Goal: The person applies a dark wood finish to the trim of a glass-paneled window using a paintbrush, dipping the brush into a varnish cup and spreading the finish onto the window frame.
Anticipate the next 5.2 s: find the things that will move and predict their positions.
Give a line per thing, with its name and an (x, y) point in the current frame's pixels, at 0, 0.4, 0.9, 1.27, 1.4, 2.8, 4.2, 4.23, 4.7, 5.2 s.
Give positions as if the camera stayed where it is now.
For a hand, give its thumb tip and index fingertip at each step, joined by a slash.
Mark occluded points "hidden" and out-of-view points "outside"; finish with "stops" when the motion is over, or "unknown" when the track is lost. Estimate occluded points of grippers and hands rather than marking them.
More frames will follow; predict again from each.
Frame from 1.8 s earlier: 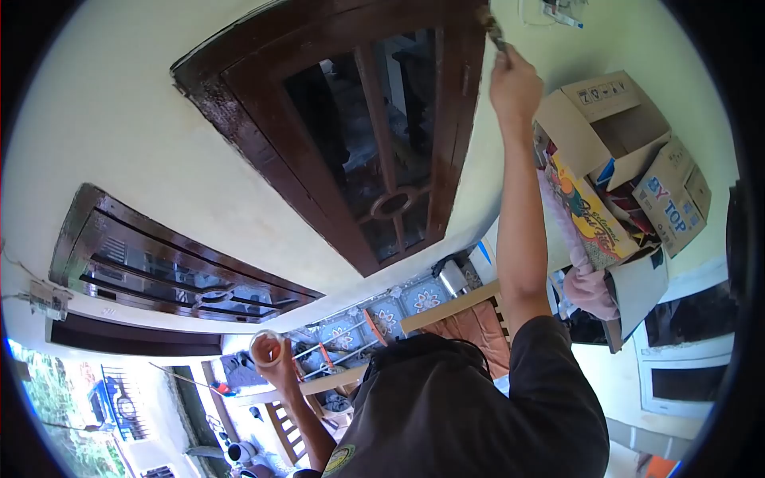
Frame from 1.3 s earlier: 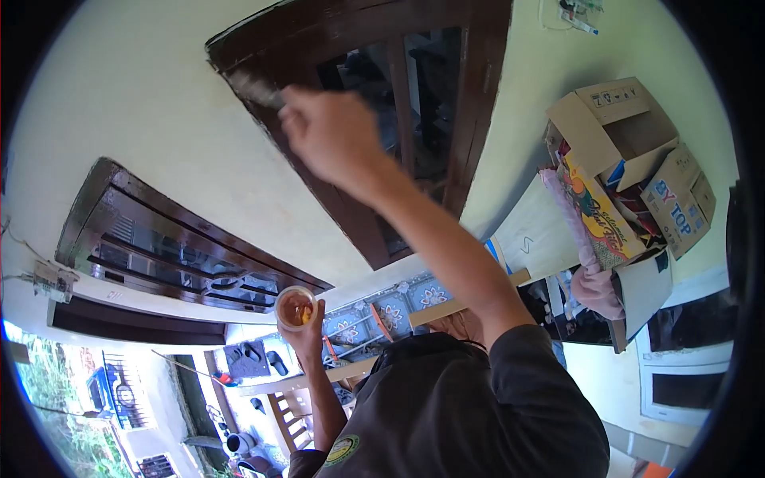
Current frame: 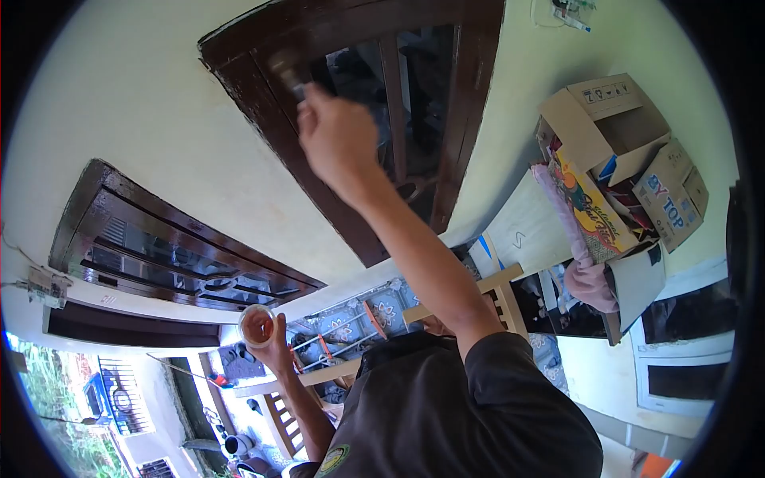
paintbrush with purple handle: (298, 87) (467, 37) (293, 88) (347, 62) (291, 103) (295, 100) (475, 39) (471, 38) (458, 41) (411, 61)
clear plastic varnish cup: (257, 325) (258, 358) (274, 317) (275, 326) (279, 322) (278, 326) (289, 315) (290, 316) (311, 296) (307, 300)
left hand: (284, 317)/(261, 311) (280, 350)/(260, 345) (300, 309)/(278, 302) (302, 316)/(278, 310) (306, 315)/(280, 307) (305, 319)/(279, 312) (316, 310)/(295, 303) (315, 310)/(294, 302) (337, 295)/(317, 284) (333, 296)/(313, 288)
right hand: (312, 106)/(317, 100) (472, 47)/(479, 37) (304, 112)/(309, 93) (347, 86)/(351, 78) (301, 125)/(307, 109) (308, 117)/(310, 104) (482, 52)/(483, 48) (475, 51)/(477, 46) (471, 51)/(468, 45) (421, 72)/(421, 61)

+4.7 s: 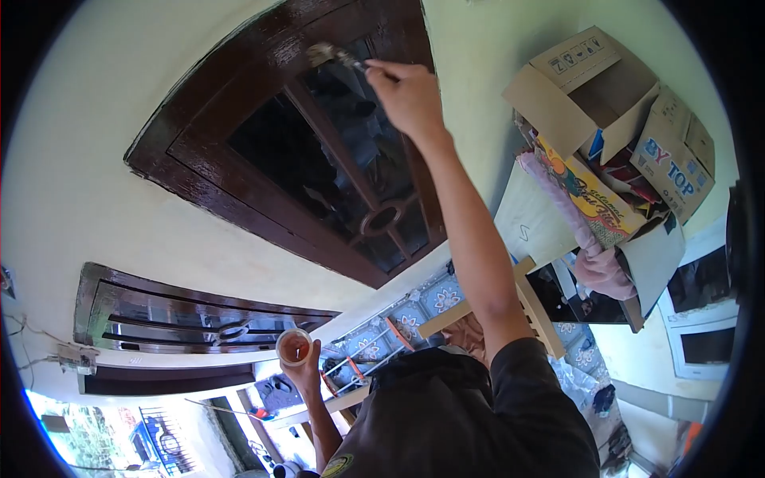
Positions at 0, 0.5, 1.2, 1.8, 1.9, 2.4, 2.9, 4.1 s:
paintbrush with purple handle: (356, 65) (306, 112) (335, 66) (337, 54) (369, 31) (299, 201) (486, 257) (454, 302)
clear plastic varnish cup: (294, 348) (292, 351) (296, 338) (296, 337) (296, 336) (303, 323) (381, 265) (404, 274)
left hand: (318, 344)/(298, 336) (315, 345)/(296, 340) (321, 333)/(300, 326) (321, 331)/(299, 324) (321, 331)/(299, 323) (328, 316)/(306, 307) (408, 270)/(391, 251) (424, 266)/(408, 242)
right hand: (373, 72)/(373, 64) (317, 122)/(320, 107) (355, 75)/(355, 67) (359, 69)/(362, 61) (392, 43)/(393, 33) (319, 217)/(316, 196) (495, 288)/(507, 258) (473, 344)/(494, 325)

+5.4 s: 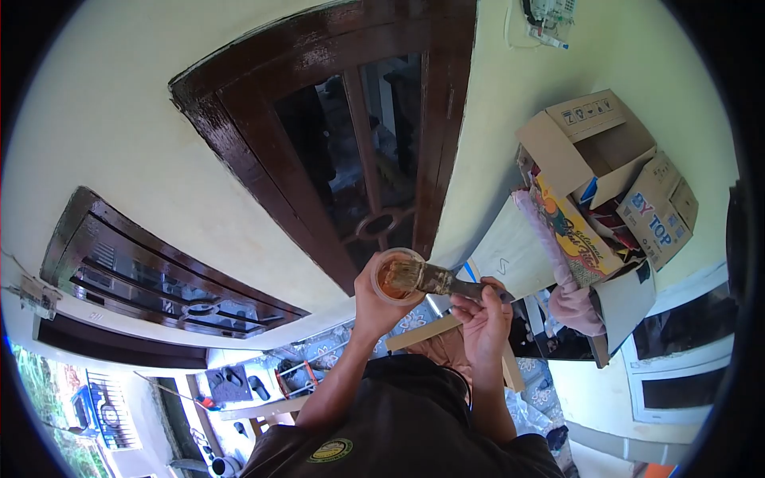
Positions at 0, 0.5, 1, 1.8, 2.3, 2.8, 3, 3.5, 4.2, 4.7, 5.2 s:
paintbrush with purple handle: (448, 284) (440, 263) (442, 223) (487, 154) (475, 46) (456, 51) (489, 51) (494, 63) (491, 50) (430, 41) (336, 84)
clear plastic varnish cup: (398, 276) (395, 263) (394, 222) (368, 222) (290, 282) (285, 291) (284, 293) (277, 300) (279, 308) (279, 312) (286, 306)
left hand: (428, 291)/(410, 258) (431, 273)/(408, 243) (421, 232)/(402, 204) (393, 227)/(380, 199) (316, 284)/(295, 262) (308, 292)/(287, 273) (305, 294)/(284, 275) (298, 300)/(278, 281) (300, 306)/(279, 290) (300, 311)/(279, 295) (310, 306)/(289, 288)
right hand: (495, 288)/(489, 274) (463, 271)/(451, 270) (470, 232)/(462, 227) (506, 180)/(495, 170) (484, 55)/(493, 51) (466, 59)/(475, 54) (492, 57)/(501, 54) (502, 72)/(511, 70) (495, 55)/(506, 52) (437, 49)/(445, 44) (338, 99)/(347, 84)

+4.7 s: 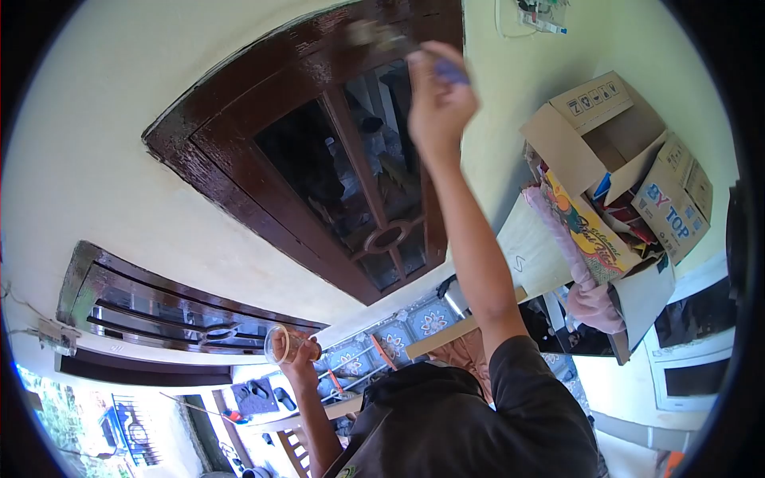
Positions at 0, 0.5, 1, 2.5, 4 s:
paintbrush with purple handle: (409, 49) (303, 123) (360, 79) (261, 155) (377, 182)
clear plastic varnish cup: (289, 345) (295, 340) (283, 368) (287, 397) (295, 385)
left hand: (310, 343)/(288, 328) (318, 339)/(296, 322) (302, 362)/(281, 351) (314, 390)/(288, 380) (322, 381)/(302, 370)
right hand: (418, 59)/(427, 51) (308, 139)/(315, 121) (367, 89)/(375, 77) (272, 167)/(283, 144) (398, 213)/(390, 209)

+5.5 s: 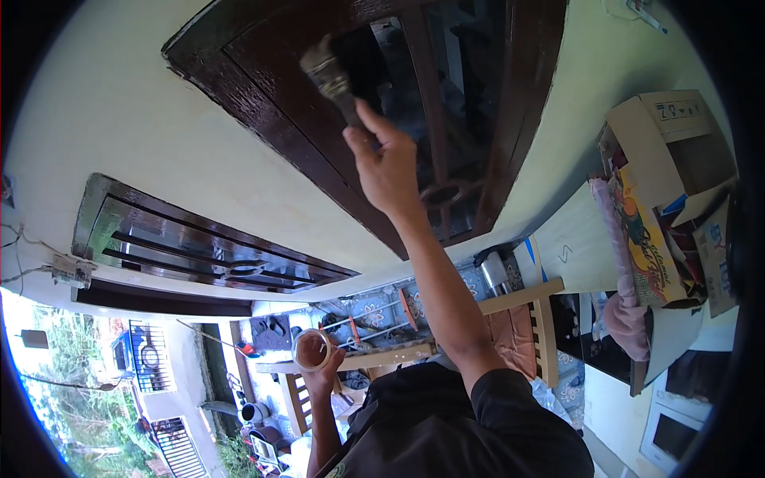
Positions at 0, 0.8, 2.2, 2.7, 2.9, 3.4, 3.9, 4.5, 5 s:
paintbrush with purple handle: (343, 100) (341, 97) (351, 110) (325, 110) (341, 104) (345, 102) (418, 74) (383, 84) (308, 134)
right hand: (359, 128)/(367, 102) (351, 128)/(356, 98) (357, 140)/(363, 112) (343, 142)/(347, 116) (356, 131)/(364, 108) (354, 134)/(362, 106) (408, 114)/(423, 91) (380, 123)/(392, 97) (335, 166)/(338, 136)

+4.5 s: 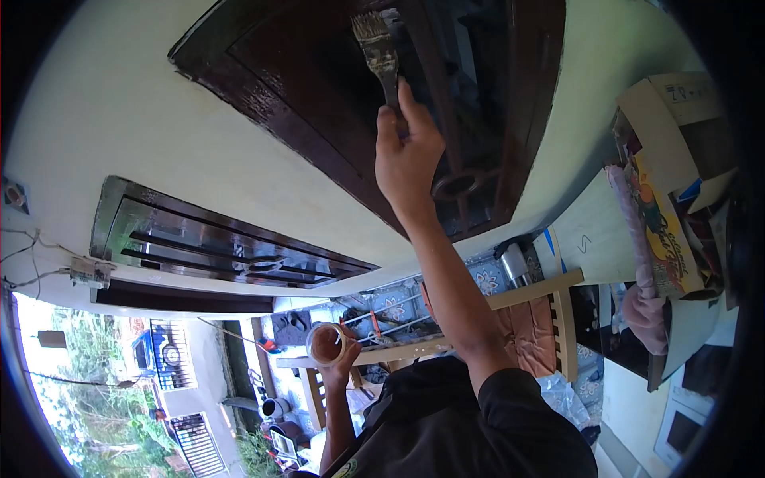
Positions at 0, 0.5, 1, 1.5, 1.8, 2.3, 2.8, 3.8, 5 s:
paintbrush with purple handle: (386, 74) (316, 126) (340, 124) (352, 159) (335, 100) (379, 204) (331, 96) (364, 154) (335, 342)
clear plastic varnish cup: (326, 344) (330, 348) (323, 352) (318, 349) (316, 349) (320, 349) (320, 351) (328, 346) (316, 305)
left hand: (358, 343)/(342, 332) (362, 351)/(342, 333) (351, 352)/(332, 338) (345, 349)/(326, 336) (344, 351)/(326, 336) (349, 348)/(329, 334) (349, 351)/(329, 336) (359, 346)/(338, 329) (346, 307)/(304, 278)
right hand: (386, 112)/(397, 86) (344, 156)/(345, 127) (353, 158)/(362, 126) (368, 181)/(372, 156) (350, 131)/(355, 103) (386, 230)/(395, 204) (349, 118)/(357, 106) (374, 175)/(382, 164) (372, 367)/(394, 360)

